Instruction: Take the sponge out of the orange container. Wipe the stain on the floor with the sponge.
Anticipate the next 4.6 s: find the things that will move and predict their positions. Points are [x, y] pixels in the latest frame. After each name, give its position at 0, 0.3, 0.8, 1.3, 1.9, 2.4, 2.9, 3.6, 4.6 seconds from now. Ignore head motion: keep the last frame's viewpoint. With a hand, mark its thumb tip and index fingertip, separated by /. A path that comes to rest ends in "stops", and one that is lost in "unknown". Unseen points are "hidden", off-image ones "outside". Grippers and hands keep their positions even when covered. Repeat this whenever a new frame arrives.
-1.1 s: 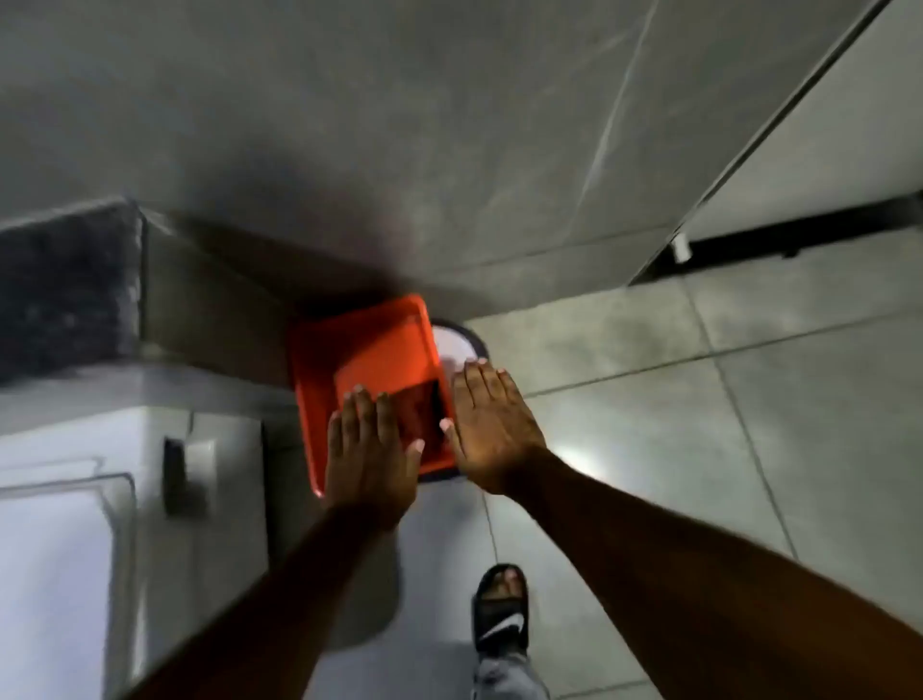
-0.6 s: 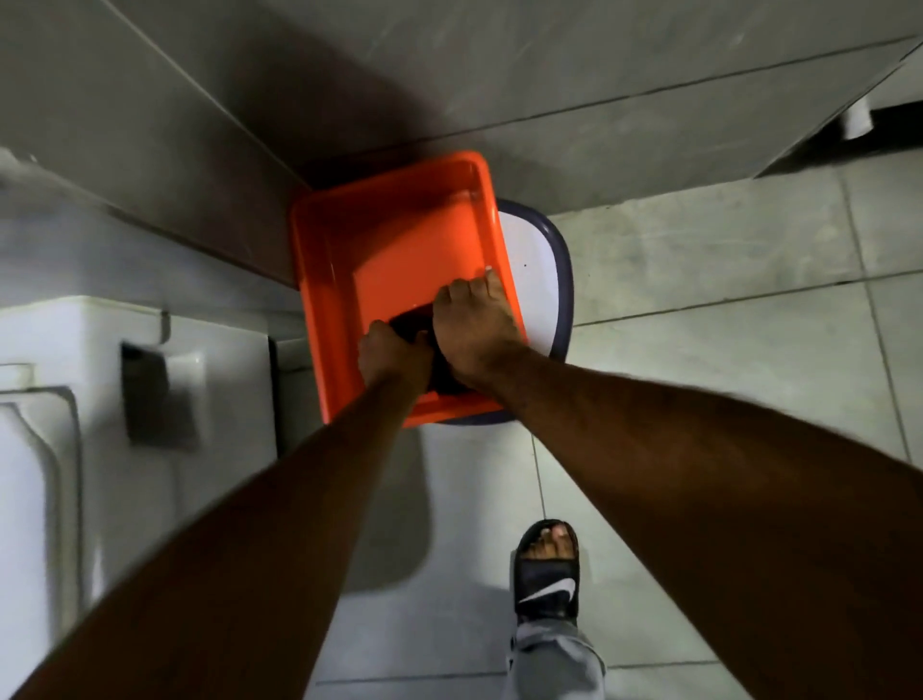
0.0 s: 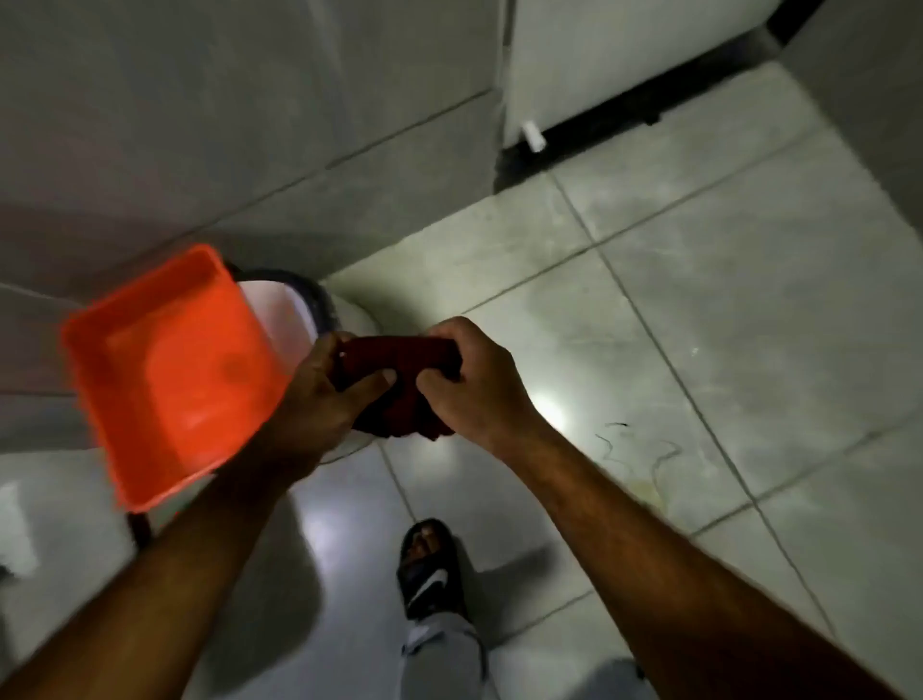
dark red sponge: [399, 381] [626, 462] [662, 509] [645, 556] [630, 540] [566, 508] [574, 481] [636, 532] [638, 513]
left hand: [390, 378]/[371, 354] [632, 458]/[612, 430] [530, 503]/[522, 434] [520, 512]/[509, 433] [523, 505]/[511, 432] [517, 484]/[514, 407] stops
right hand: [420, 376]/[420, 336] [645, 459]/[640, 439] [683, 511]/[692, 488] [609, 551]/[654, 552] [600, 561]/[609, 519] [554, 532]/[543, 499] [558, 507]/[550, 476] [639, 560]/[616, 527] [607, 507]/[634, 489]

